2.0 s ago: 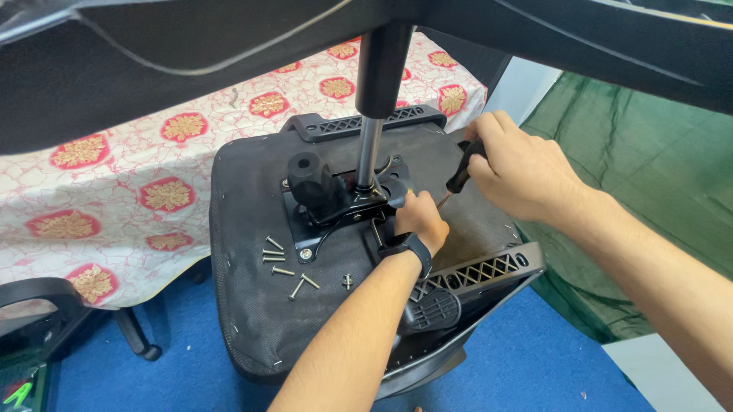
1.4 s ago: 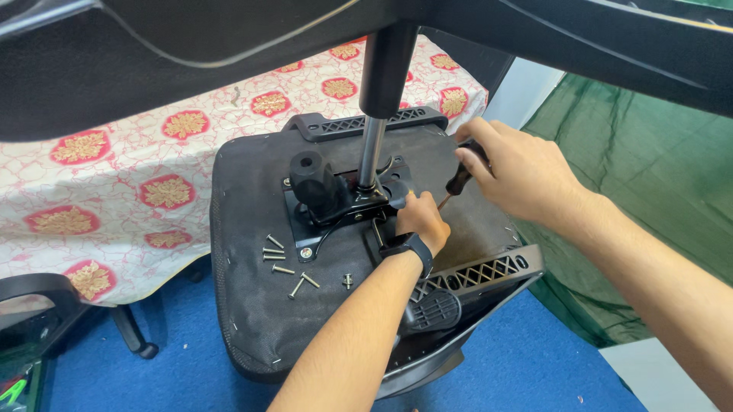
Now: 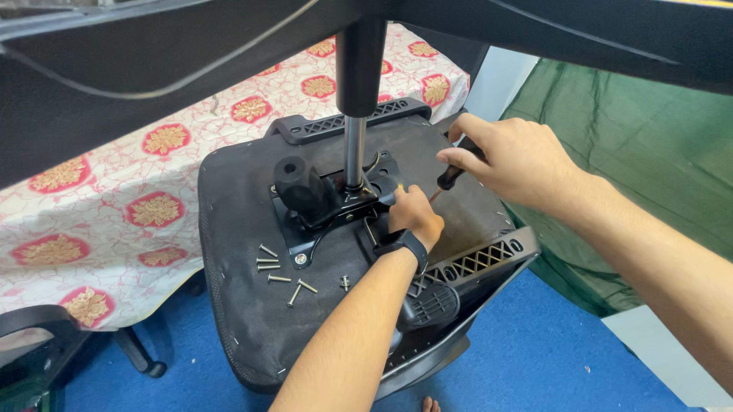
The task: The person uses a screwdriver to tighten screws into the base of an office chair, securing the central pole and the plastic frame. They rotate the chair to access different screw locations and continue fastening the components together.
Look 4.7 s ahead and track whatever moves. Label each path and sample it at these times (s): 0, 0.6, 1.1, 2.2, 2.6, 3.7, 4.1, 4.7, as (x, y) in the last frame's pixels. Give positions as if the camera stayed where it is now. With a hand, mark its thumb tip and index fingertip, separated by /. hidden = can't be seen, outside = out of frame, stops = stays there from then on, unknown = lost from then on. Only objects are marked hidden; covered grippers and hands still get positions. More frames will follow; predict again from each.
right hand: (454, 159)/(467, 144) (453, 157)/(457, 138) (454, 165)/(456, 140) (450, 162)/(458, 146) (449, 157)/(460, 145) (437, 154)/(440, 133) (435, 148)/(437, 130) (438, 156)/(457, 150)

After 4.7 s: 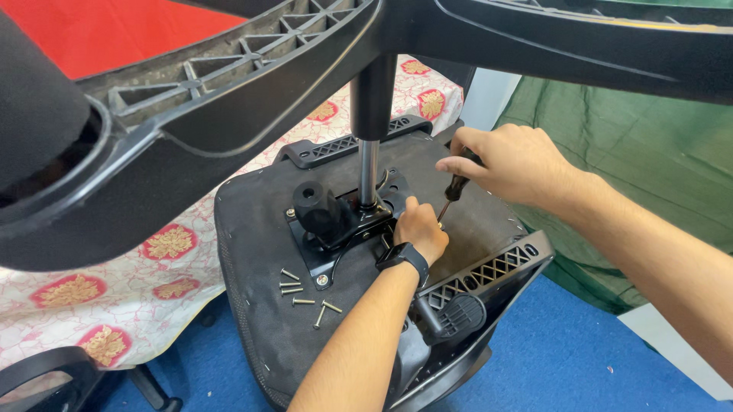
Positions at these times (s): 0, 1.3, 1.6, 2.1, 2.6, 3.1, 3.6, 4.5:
right hand: (453, 169)/(470, 161) (452, 163)/(464, 157) (444, 157)/(445, 140) (448, 168)/(461, 161) (450, 164)/(468, 161) (456, 161)/(465, 152) (458, 163)/(474, 158) (452, 170)/(469, 164)

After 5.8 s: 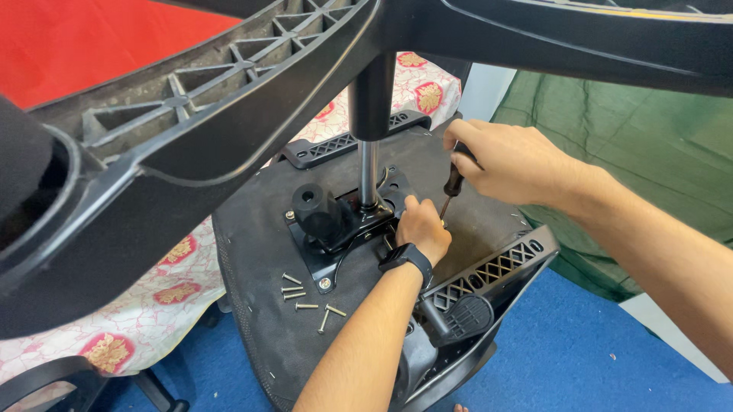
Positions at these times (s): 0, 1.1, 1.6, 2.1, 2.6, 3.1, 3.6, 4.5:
black-handled screwdriver: (452, 187) (497, 204) (503, 207) (483, 230) (482, 249) (459, 283) (440, 295) (468, 250)
black office chair with wheeled base: (368, 227) (368, 227) (361, 233) (366, 231) (367, 231) (364, 242) (357, 242) (364, 223)
silver screw with washer: (443, 223) hidden hidden (425, 245) stops
silver screw with washer: hidden (362, 306) (362, 306) (362, 306) (362, 306) (362, 306) (305, 270) hidden
left hand: (437, 224)/(431, 216) (433, 222)/(423, 217) (424, 227)/(421, 218) (385, 250)/(355, 232) (386, 252)/(359, 237) (282, 253)/(284, 246) (312, 264)/(304, 248) (294, 217)/(278, 212)
right hand: (450, 157)/(446, 145) (542, 204)/(536, 205) (508, 237)/(504, 231) (506, 282)/(494, 229) (506, 295)/(501, 243) (483, 328)/(489, 279) (449, 350)/(456, 298) (474, 266)/(484, 272)

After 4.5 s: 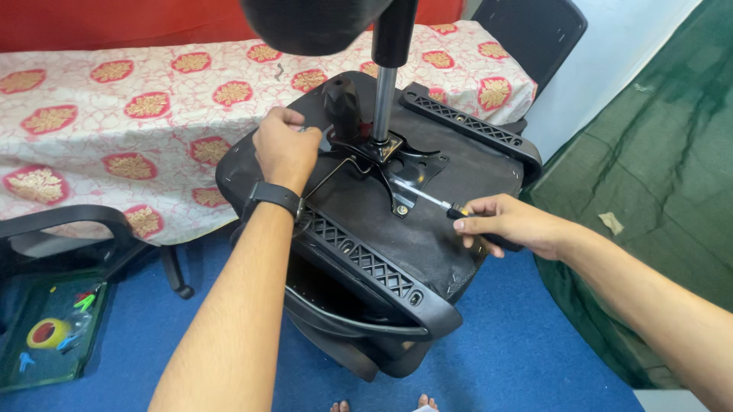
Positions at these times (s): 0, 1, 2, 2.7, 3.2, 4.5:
black-handled screwdriver: (456, 211) (499, 138) (493, 133) (495, 136) (503, 137) (501, 120)
black office chair with wheeled base: (376, 166) (381, 162) (385, 168) (387, 169) (390, 165) (395, 164)
left hand: (312, 132)/(300, 125) (428, 187)/(432, 180) (452, 163)/(447, 158) (455, 167)/(449, 156) (452, 159)/(449, 150) (462, 158)/(461, 159)
right hand: (456, 226)/(464, 236) (491, 162)/(495, 159) (493, 146)/(518, 140) (495, 151)/(521, 145) (506, 152)/(523, 139) (522, 121)/(511, 110)

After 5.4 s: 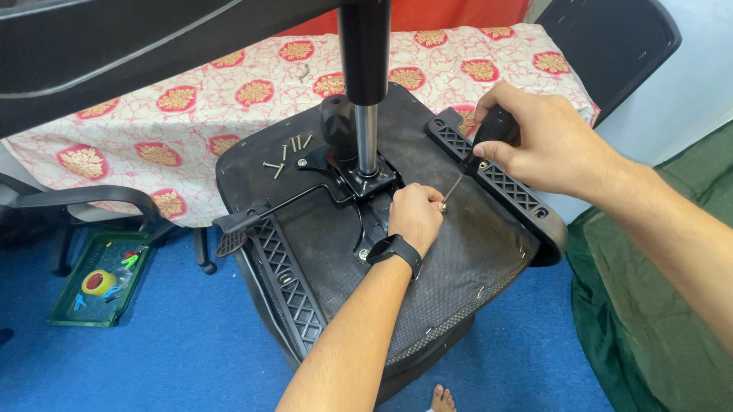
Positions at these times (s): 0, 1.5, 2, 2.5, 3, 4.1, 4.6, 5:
black-handled screwdriver: (470, 165) (456, 167) (452, 167) (463, 163) stops
right hand: (480, 151)/(484, 115) (459, 125)/(482, 124) (456, 121)/(451, 119) (494, 100)/(466, 103) (493, 92)/(475, 99) (471, 95)/(467, 106) (461, 105)/(466, 104) (466, 109)/(470, 99)

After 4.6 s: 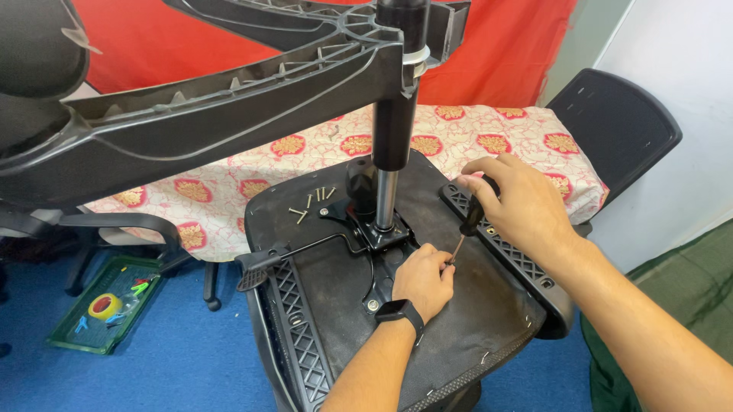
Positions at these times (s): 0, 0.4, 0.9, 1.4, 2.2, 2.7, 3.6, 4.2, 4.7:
right hand: (468, 180)/(473, 178) (473, 184)/(477, 175) (468, 192)/(477, 184) (466, 200)/(485, 192) (474, 194)/(474, 180) (475, 189)/(477, 179) (483, 188)/(484, 183) (482, 191)/(481, 181) (490, 196)/(488, 182)

